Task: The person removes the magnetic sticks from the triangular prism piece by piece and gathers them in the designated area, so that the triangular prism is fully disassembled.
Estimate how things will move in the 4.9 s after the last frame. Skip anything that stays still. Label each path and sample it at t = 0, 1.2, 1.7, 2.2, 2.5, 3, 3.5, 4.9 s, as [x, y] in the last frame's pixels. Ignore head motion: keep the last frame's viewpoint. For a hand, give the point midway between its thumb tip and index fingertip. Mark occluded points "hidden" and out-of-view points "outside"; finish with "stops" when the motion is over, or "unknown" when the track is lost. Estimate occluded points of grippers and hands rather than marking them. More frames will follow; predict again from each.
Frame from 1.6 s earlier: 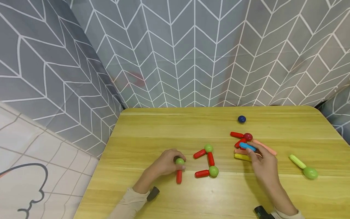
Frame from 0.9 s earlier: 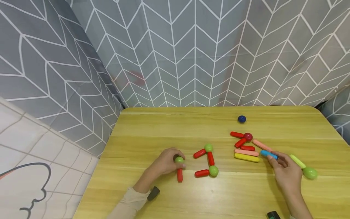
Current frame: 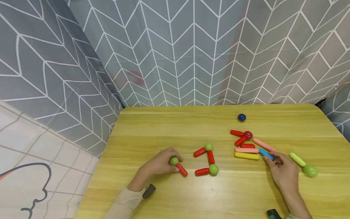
red magnetic stick: [182, 170] [186, 163] [187, 165] [190, 164] [190, 162] [190, 162] [190, 163] [205, 154]
right hand: [267, 156] [228, 154] [193, 163] [188, 167] [186, 165] [184, 163] [184, 163] [199, 154]

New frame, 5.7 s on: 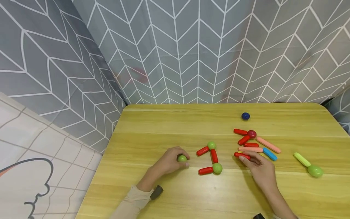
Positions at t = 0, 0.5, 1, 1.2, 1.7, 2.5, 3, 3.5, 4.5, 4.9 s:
green magnetic ball: [182, 159] [182, 159] [183, 160] [183, 160] [182, 160] [184, 160] [184, 161] [184, 160] [246, 143] [267, 137]
red magnetic stick: [242, 156] [250, 159] stops
left hand: [188, 164] [188, 164] [188, 165] [188, 165] [188, 165] [190, 164] [184, 161] [183, 161] [209, 145] [211, 148]
right hand: [240, 154] [249, 158] [249, 159] [249, 160] [244, 158] [232, 160] [195, 162] [179, 164] [243, 144] [264, 136]

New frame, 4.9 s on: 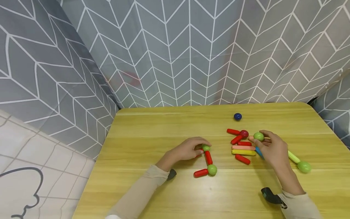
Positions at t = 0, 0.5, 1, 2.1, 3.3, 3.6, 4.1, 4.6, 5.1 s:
green magnetic ball: [206, 147] [193, 150] [182, 156] [185, 162] hidden hidden hidden hidden hidden
green magnetic ball: [212, 170] [209, 167] [204, 157] [201, 152] stops
red magnetic stick: [193, 156] [188, 161] [187, 169] [194, 172] stops
red magnetic stick: [208, 158] [201, 158] [194, 157] stops
red magnetic stick: [201, 173] [201, 176] [206, 169] [209, 160] [209, 159] [209, 158] [210, 157] [217, 159] [246, 155]
left hand: [206, 149] [196, 151] [186, 158] [192, 160] stops
right hand: [256, 136] [255, 132] [253, 132] [232, 144] [203, 158] [203, 156] [202, 157] [212, 158] [244, 155]

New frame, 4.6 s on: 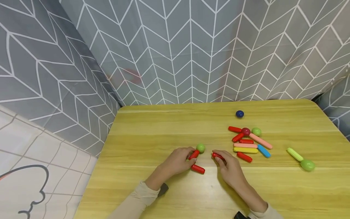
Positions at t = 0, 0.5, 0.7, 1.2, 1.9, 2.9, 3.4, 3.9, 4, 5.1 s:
red magnetic stick: [199, 169] [198, 169] [198, 169] [198, 169] [198, 169] [198, 169] [198, 168] [198, 167] [198, 167] [208, 166]
red magnetic stick: [219, 157] [248, 153] [260, 156] [263, 160] stops
right hand: [213, 155] [246, 153] [259, 155] [263, 160] [261, 161] [215, 162] [194, 170] [192, 168] [192, 168] [203, 168]

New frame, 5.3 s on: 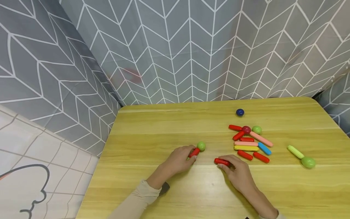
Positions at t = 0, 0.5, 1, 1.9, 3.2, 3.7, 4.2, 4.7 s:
green magnetic ball: [201, 147] [201, 146] [202, 147] [202, 149] [209, 157] [209, 157] [210, 158] [225, 151]
red magnetic stick: [222, 162] [240, 162] [245, 160] stops
red magnetic stick: [194, 153] [195, 153] [195, 153] [194, 154] [199, 159] stops
left hand: [195, 154] [195, 154] [196, 154] [196, 155] [200, 160] stops
right hand: [217, 163] [236, 161] [242, 160] [244, 160] [202, 156] [202, 157] [202, 158] [219, 149]

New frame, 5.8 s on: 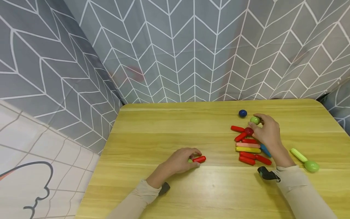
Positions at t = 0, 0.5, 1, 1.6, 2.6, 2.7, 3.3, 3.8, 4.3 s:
left hand: [199, 162] [199, 162] [199, 162] [199, 162] [195, 166] [195, 165] [196, 163] [197, 160] [197, 155]
right hand: [252, 119] [250, 121] [250, 121] [251, 118] [200, 158] [199, 160] [196, 162] [198, 159] [196, 157]

